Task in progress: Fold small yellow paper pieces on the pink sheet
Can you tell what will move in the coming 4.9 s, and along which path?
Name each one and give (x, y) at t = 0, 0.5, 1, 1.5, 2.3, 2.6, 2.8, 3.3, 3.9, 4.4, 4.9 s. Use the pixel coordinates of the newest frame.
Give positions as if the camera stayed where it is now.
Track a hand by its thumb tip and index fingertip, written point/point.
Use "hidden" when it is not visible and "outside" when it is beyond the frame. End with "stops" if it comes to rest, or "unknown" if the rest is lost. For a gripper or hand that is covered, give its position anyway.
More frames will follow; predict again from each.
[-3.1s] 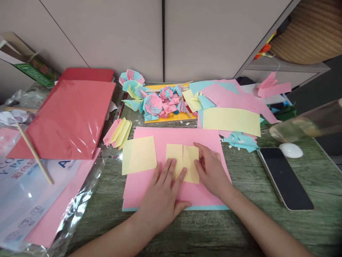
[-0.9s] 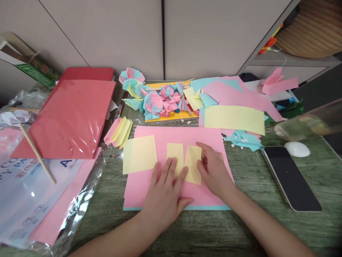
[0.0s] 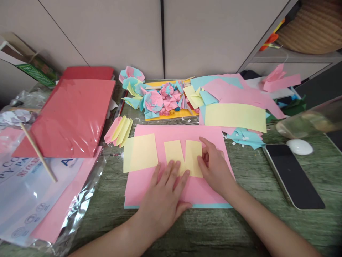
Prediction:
small yellow paper piece: (174, 154) (174, 154) (174, 154) (175, 154) (174, 154) (174, 154) (173, 154) (173, 155) (172, 154) (164, 142) (163, 143)
right hand: (201, 157)/(199, 139) (202, 157)/(199, 139) (202, 157)/(200, 138) (202, 157)/(200, 138) (203, 157)/(201, 138) (203, 156)/(202, 138) (202, 157)/(201, 137) (203, 158)/(201, 138) (203, 158)/(202, 138) (202, 158)/(197, 146) (198, 173)/(193, 168)

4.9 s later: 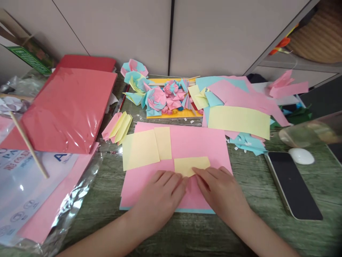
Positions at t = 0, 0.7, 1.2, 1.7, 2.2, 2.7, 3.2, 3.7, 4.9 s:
small yellow paper piece: (192, 167) (191, 171) (188, 172) stops
left hand: (181, 191)/(187, 178) (172, 175)/(178, 173) (191, 205)/(191, 183) (194, 214)/(190, 185) (195, 219)/(191, 185) (195, 222)/(191, 187) (195, 217)/(190, 186) (196, 216)/(190, 186) (193, 205)/(191, 181)
right hand: (199, 177)/(194, 171) (201, 176)/(199, 174) (199, 171)/(200, 172) (199, 169)/(200, 171) (199, 169)/(201, 172) (199, 168)/(201, 172) (198, 168)/(201, 173) (198, 169)/(201, 173) (204, 167)/(205, 171)

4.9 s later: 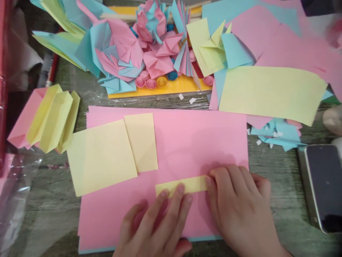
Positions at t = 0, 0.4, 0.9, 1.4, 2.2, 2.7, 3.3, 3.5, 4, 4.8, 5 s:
small yellow paper piece: (185, 186) (186, 185) (185, 185) (183, 184) (187, 188) (188, 191) (187, 190) (186, 191) (186, 192) (187, 195) (185, 191)
left hand: (191, 237)/(188, 200) (193, 234)/(186, 197) (193, 234)/(189, 197) (205, 238)/(201, 194) (207, 241)/(206, 197) (206, 240)/(207, 198) (191, 243)/(185, 200) (176, 247)/(170, 206) (166, 252)/(158, 205) (184, 245)/(185, 201) (189, 242)/(191, 200)
right hand: (210, 179)/(210, 183) (210, 179)/(210, 184) (211, 180)/(210, 182) (211, 179)/(210, 180) (221, 190)/(213, 179) (222, 193)/(212, 182) (220, 189)/(206, 175) (219, 189)/(206, 175) (219, 189)/(206, 176) (221, 197)/(209, 182) (203, 196)/(208, 177)

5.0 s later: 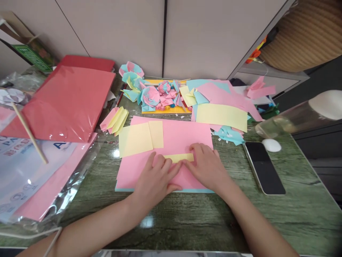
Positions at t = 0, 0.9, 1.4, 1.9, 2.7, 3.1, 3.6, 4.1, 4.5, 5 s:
left hand: (180, 186)/(181, 161) (165, 176)/(164, 159) (175, 163)/(175, 149) (174, 162)/(177, 157) (177, 169)/(178, 154) (174, 162)/(177, 155) (176, 165)/(176, 154) (178, 171)/(177, 154) stops
right hand: (187, 159)/(190, 152) (199, 158)/(192, 157) (184, 175)/(182, 177) (181, 171)/(179, 170) (186, 168)/(180, 166) (186, 168)/(180, 165) (183, 167)/(181, 168) (182, 165)/(181, 167) stops

